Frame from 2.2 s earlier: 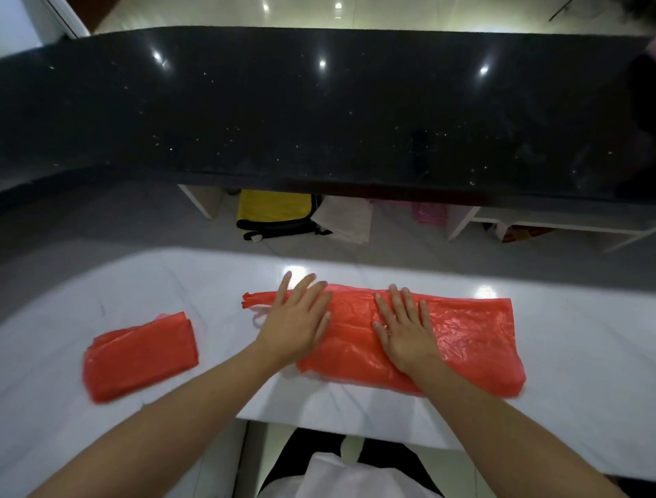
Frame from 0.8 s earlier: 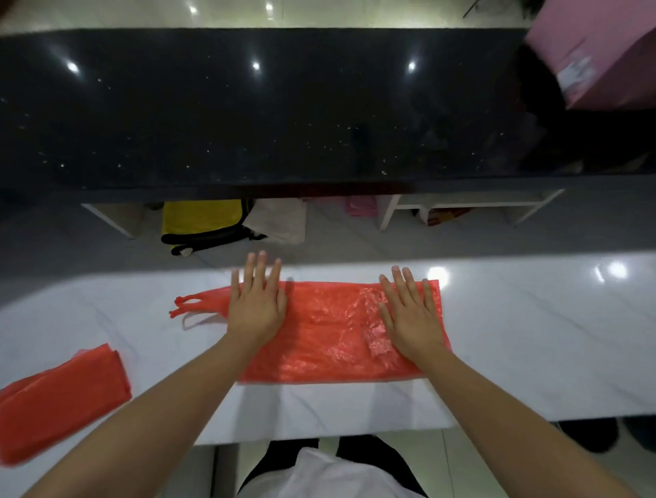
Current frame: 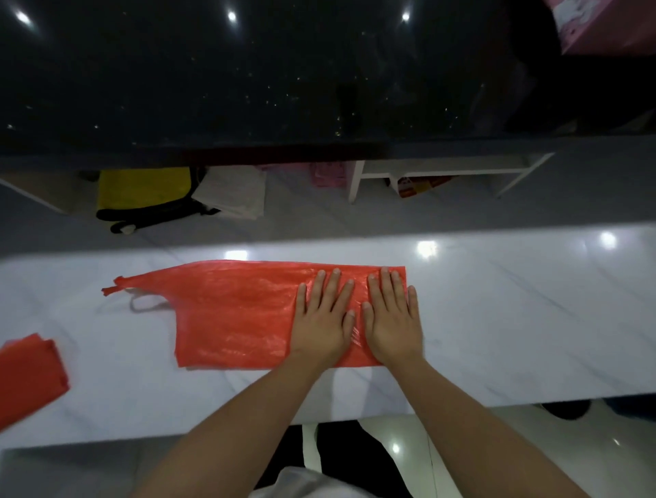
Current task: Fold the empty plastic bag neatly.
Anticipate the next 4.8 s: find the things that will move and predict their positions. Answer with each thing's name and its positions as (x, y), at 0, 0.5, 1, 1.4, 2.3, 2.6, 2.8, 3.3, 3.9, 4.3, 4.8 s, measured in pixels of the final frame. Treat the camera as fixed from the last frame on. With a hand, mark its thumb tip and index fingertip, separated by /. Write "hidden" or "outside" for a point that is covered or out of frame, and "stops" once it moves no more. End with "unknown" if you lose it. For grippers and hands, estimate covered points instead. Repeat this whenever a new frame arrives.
red plastic bag with handles: (282, 314) (296, 314) (284, 314) (289, 317) (293, 314) (287, 314) (286, 314) (297, 316) (286, 312) stops
left hand: (350, 309)/(345, 279) (253, 290)/(252, 263) (182, 286)/(179, 262) (266, 304)/(278, 278) (233, 292)/(231, 265) (178, 287)/(173, 261) (167, 282)/(166, 261) (285, 295)/(291, 268) (317, 300)/(317, 272) (209, 281)/(206, 256) (236, 276)/(236, 248)
right hand: (369, 302)/(378, 274) (370, 301)/(377, 276) (367, 301)/(377, 274) (329, 303)/(335, 277) (344, 308)/(351, 280) (342, 308)/(350, 279) (343, 306)/(350, 277) (359, 297)/(363, 273) (354, 301)/(353, 273) (361, 297)/(357, 272) (366, 281)/(356, 265)

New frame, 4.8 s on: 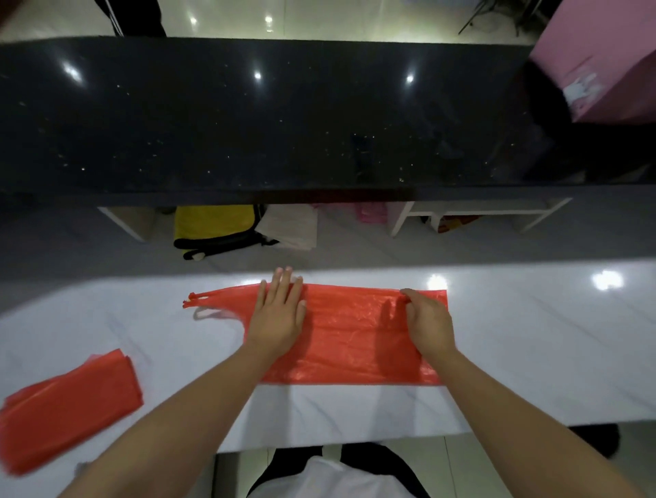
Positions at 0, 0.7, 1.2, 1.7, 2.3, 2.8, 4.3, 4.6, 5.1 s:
red plastic bag with handles: (341, 335) (340, 334) (340, 333) (343, 330) (340, 329) (344, 328) (358, 344) stops
left hand: (300, 299)/(296, 275) (288, 303)/(283, 277) (238, 303)/(223, 291) (225, 297)/(216, 303) (222, 306)/(217, 287) (220, 344)/(186, 308) (271, 310)/(263, 278) (267, 299)/(267, 292) (261, 294)/(253, 289)
right hand: (415, 305)/(404, 291) (386, 325)/(388, 298) (321, 322)/(327, 292) (255, 329)/(254, 302) (260, 324)/(256, 299) (265, 325)/(259, 300) (295, 332)/(294, 304) (295, 329)/(296, 301) (291, 332)/(290, 303)

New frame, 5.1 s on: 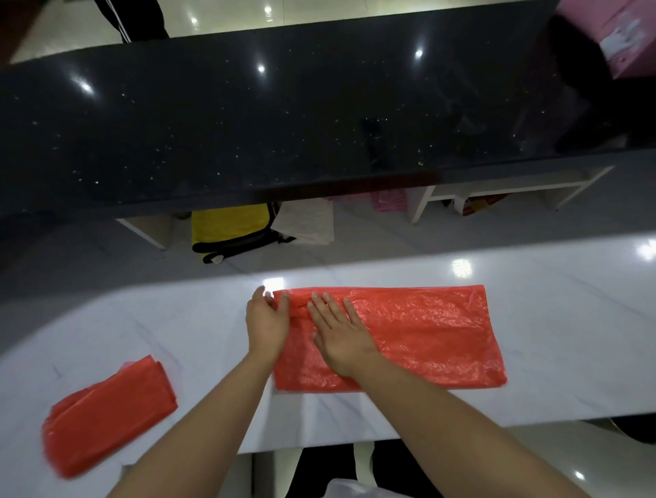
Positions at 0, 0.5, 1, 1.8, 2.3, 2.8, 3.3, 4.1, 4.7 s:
red plastic bag with handles: (385, 338) (339, 325) (335, 322) (376, 333) (366, 331) (375, 333) stops
left hand: (283, 293)/(274, 288) (253, 270)/(248, 274) (279, 252)/(274, 258) (393, 284)/(392, 262) (425, 308)/(415, 303) (383, 312)/(387, 304) (386, 347)/(376, 309) (361, 346)/(352, 310) (366, 330)/(360, 298)
right hand: (315, 329)/(312, 300) (353, 321)/(359, 291) (327, 329)/(331, 298) (429, 342)/(418, 314) (449, 344)/(434, 313) (435, 333)/(420, 306) (394, 331)/(398, 297) (389, 338)/(391, 306) (371, 323)/(377, 295)

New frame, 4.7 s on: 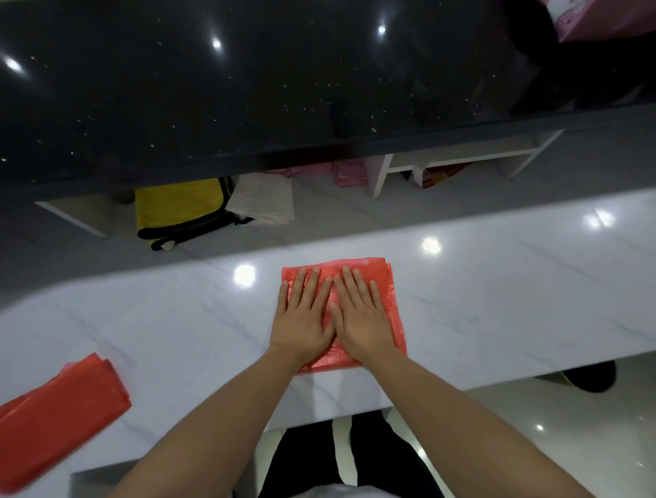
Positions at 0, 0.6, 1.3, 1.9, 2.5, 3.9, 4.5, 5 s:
red plastic bag with handles: (341, 313) (340, 315) (341, 320) (343, 318) (344, 303) (341, 291) (340, 291) (339, 296)
left hand: (331, 309)/(323, 277) (320, 301)/(311, 272) (305, 371)/(305, 336) (296, 337)/(294, 345) (293, 307)/(287, 329) (330, 299)/(321, 269) (327, 298)/(314, 270) (298, 314)/(283, 303)
right hand: (335, 301)/(340, 273) (360, 300)/(368, 271) (388, 372)/(378, 329) (402, 359)/(380, 332) (387, 307)/(392, 311) (341, 292)/(343, 264) (360, 284)/(365, 256) (379, 298)/(388, 267)

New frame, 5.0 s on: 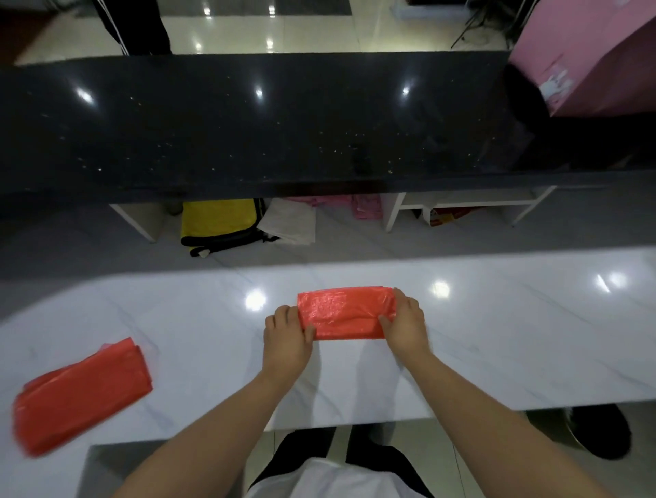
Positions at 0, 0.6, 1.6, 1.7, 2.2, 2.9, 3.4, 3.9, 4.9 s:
red plastic bag with handles: (347, 312) (321, 313) (76, 399) (81, 398) (85, 395) (107, 384) (196, 365) (436, 421) outside
stack of folded red plastic bags: (82, 395) (82, 395) (82, 395) (82, 395) (107, 382) (130, 371) (213, 364) (430, 404) outside
left hand: (310, 325)/(297, 314) (282, 335)/(269, 328) (8, 436)/(10, 440) (21, 429)/(19, 436) (50, 415)/(23, 419) (80, 399)/(41, 395) (192, 363)/(201, 335) (429, 425)/(419, 406) outside
right hand: (384, 318)/(395, 291) (359, 310)/(350, 298) (120, 369)/(137, 337) (121, 371)/(149, 339) (101, 376)/(127, 364) (127, 372)/(124, 363) (219, 352)/(215, 335) (466, 421)/(457, 415) outside

